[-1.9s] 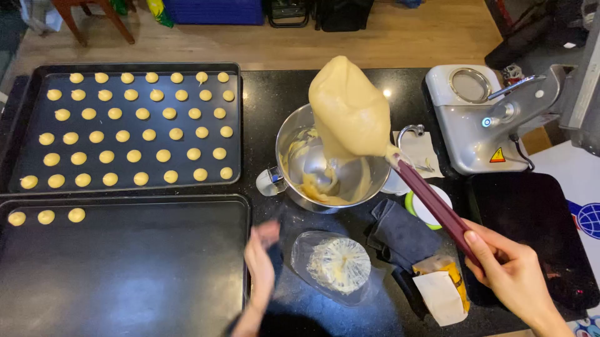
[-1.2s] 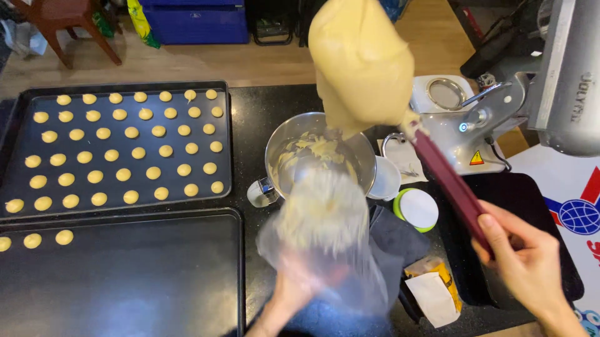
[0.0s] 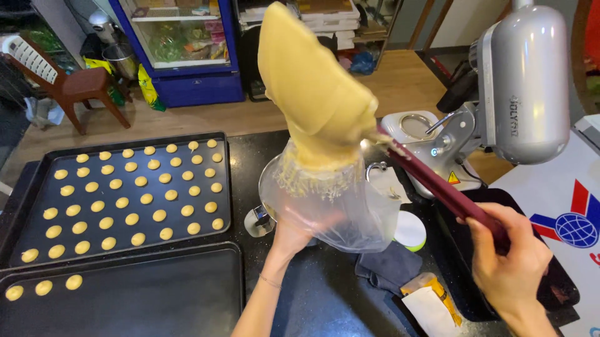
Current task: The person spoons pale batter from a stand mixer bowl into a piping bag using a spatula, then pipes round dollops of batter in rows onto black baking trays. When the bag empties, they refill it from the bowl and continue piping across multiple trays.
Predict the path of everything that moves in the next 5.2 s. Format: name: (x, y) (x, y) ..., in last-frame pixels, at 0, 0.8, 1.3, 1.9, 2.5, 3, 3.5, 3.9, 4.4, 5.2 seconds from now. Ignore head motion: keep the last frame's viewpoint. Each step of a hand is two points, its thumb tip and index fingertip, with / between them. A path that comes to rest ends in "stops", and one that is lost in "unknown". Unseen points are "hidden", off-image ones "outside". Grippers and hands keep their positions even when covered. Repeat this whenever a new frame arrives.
maroon-handled spatula: (398, 154) (384, 163) (446, 246) (377, 195) (341, 202) (356, 225) (347, 209) (397, 217) (372, 211) (340, 204)
clear plastic piping bag: (326, 192) (317, 184) (301, 227) (309, 318) (301, 289) (301, 289) (299, 287) (299, 267) (276, 275) outside
tall clear glass: (319, 192) (299, 185) (290, 228) (305, 317) (302, 286) (302, 286) (300, 288) (293, 270) (268, 268) (298, 317)
left hand: (342, 219)/(328, 186) (341, 215)/(316, 182) (320, 251)/(302, 222) outside/(293, 305) (272, 252)/(250, 221) (272, 250)/(248, 242) (314, 317)/(283, 280) (321, 281)/(291, 251) (303, 279)/(262, 253) outside
right hand: (474, 216)/(486, 209) (502, 222)/(486, 209) (542, 294)/(536, 286) (431, 204)/(439, 212) (347, 209)/(348, 200) (365, 227)/(373, 226) (390, 236)/(385, 245) (453, 259)/(448, 253) unknown

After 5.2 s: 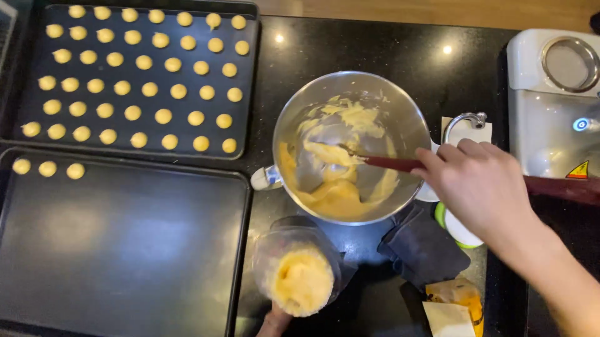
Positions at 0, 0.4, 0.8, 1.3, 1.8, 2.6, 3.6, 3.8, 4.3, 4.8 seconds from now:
maroon-handled spatula: (412, 167) (427, 172) (427, 172) (427, 172) (427, 172) hidden hidden hidden hidden hidden
clear plastic piping bag: (300, 271) (291, 269) (298, 267) outside hidden (4, 158) (136, 174) stops
tall clear glass: (301, 271) (288, 266) (288, 266) (288, 266) (288, 266) (288, 266) hidden hidden hidden hidden
left hand: (307, 308)/(285, 283) (241, 282)/(256, 268) (233, 254)/(268, 228) outside unknown
right hand: (418, 176)/(427, 155) (376, 296)/(349, 301) (371, 275)/(356, 255) unknown

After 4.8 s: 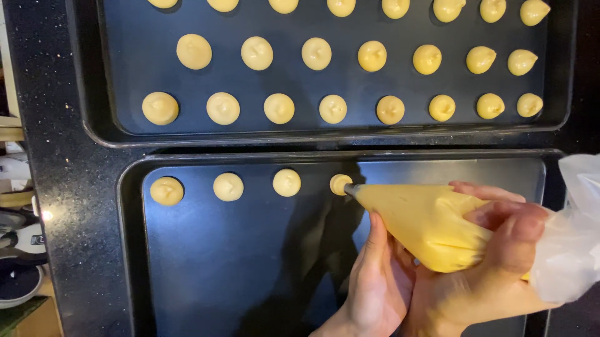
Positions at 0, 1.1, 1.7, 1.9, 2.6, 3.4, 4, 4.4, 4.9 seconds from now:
clear plastic piping bag: (439, 225) (477, 243) (487, 238) (483, 232) (484, 239) (485, 232) (519, 253) (515, 249) (513, 248)
left hand: (369, 216)/(422, 199) (426, 247)/(446, 201) (444, 240)/(466, 213) (416, 217)/(458, 208) (422, 218)/(469, 211) (426, 220)/(460, 210) (452, 224)/(500, 225) (446, 216)/(493, 218) (444, 217)/(491, 219)
right hand: (516, 231)/(478, 228) (586, 269)/(563, 223) outside/(559, 256) (582, 258)/(528, 248) (596, 271)/(533, 260) outside/(543, 245) outside/(591, 277) outside/(561, 271) outside/(567, 271)

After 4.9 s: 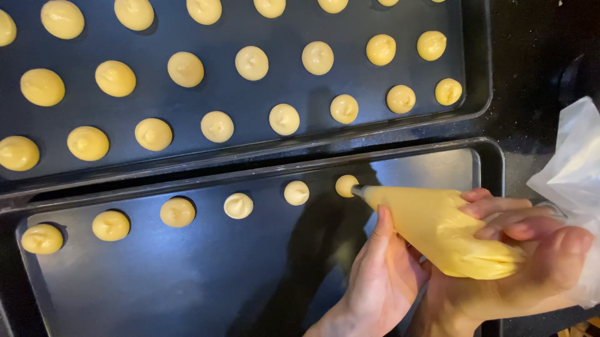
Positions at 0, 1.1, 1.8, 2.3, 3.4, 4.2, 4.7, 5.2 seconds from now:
clear plastic piping bag: (448, 229) (479, 230) (479, 234) (484, 222) (507, 231) (509, 231) (529, 259) outside
left hand: (377, 208)/(431, 199) (410, 207)/(461, 200) (405, 208)/(457, 203) (419, 207)/(468, 198) (442, 207)/(494, 205) (452, 209)/(499, 203) (545, 323)/(515, 242) outside/(215, 295)
right hand: (566, 252)/(502, 245) outside/(562, 269) outside/(536, 251) outside/(557, 240) outside/(574, 250) outside/(576, 244) outside/(595, 261) outside

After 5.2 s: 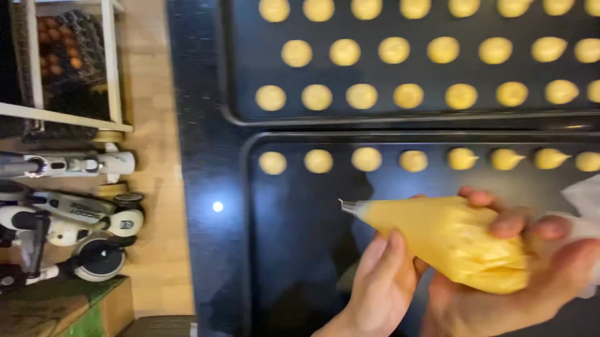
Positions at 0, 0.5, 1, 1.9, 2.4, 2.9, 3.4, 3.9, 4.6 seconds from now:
clear plastic piping bag: (455, 240) (372, 227) (366, 229) (372, 219) (393, 220) (391, 217) (403, 213) (419, 230) (412, 217)
left hand: (401, 238)/(423, 203) (319, 215)/(364, 200) (316, 213)/(361, 196) (325, 216)/(362, 192) (346, 205)/(390, 190) (339, 199)/(386, 184) (348, 209)/(384, 183) (366, 227)/(396, 189) (366, 197)/(409, 187)
right hand: (589, 264)/(524, 248) (443, 252)/(412, 232) (455, 262)/(416, 243) (479, 250)/(432, 227) (491, 254)/(457, 231) (498, 255)/(447, 236) (523, 238)/(477, 221) (517, 242)/(468, 218) (514, 252)/(473, 234)

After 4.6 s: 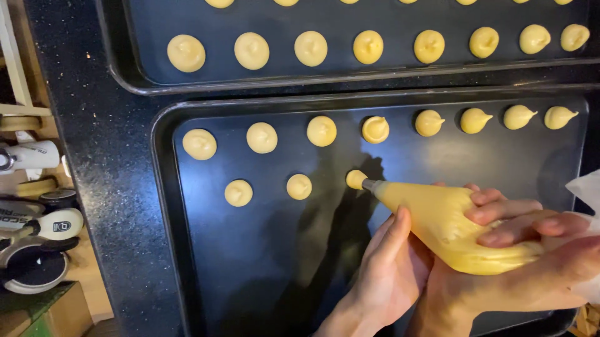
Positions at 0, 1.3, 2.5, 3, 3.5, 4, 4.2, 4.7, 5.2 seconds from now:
clear plastic piping bag: (450, 226) (487, 229) (484, 211) (516, 221) (514, 217) (518, 212) (510, 211) (551, 222) (550, 220)
left hand: (399, 210)/(441, 191) (448, 217)/(482, 188) (457, 212)/(468, 183) (482, 207)/(508, 186) (470, 198)/(503, 186) (481, 202)/(499, 182) (477, 201)/(492, 190) (513, 204)/(534, 199) (513, 199)/(540, 196)
right hand: (578, 262)/(519, 239) outside/(550, 248) outside/(562, 216) outside/(593, 239) outside/(581, 232) outside/(599, 221) outside/(590, 216) outside outside

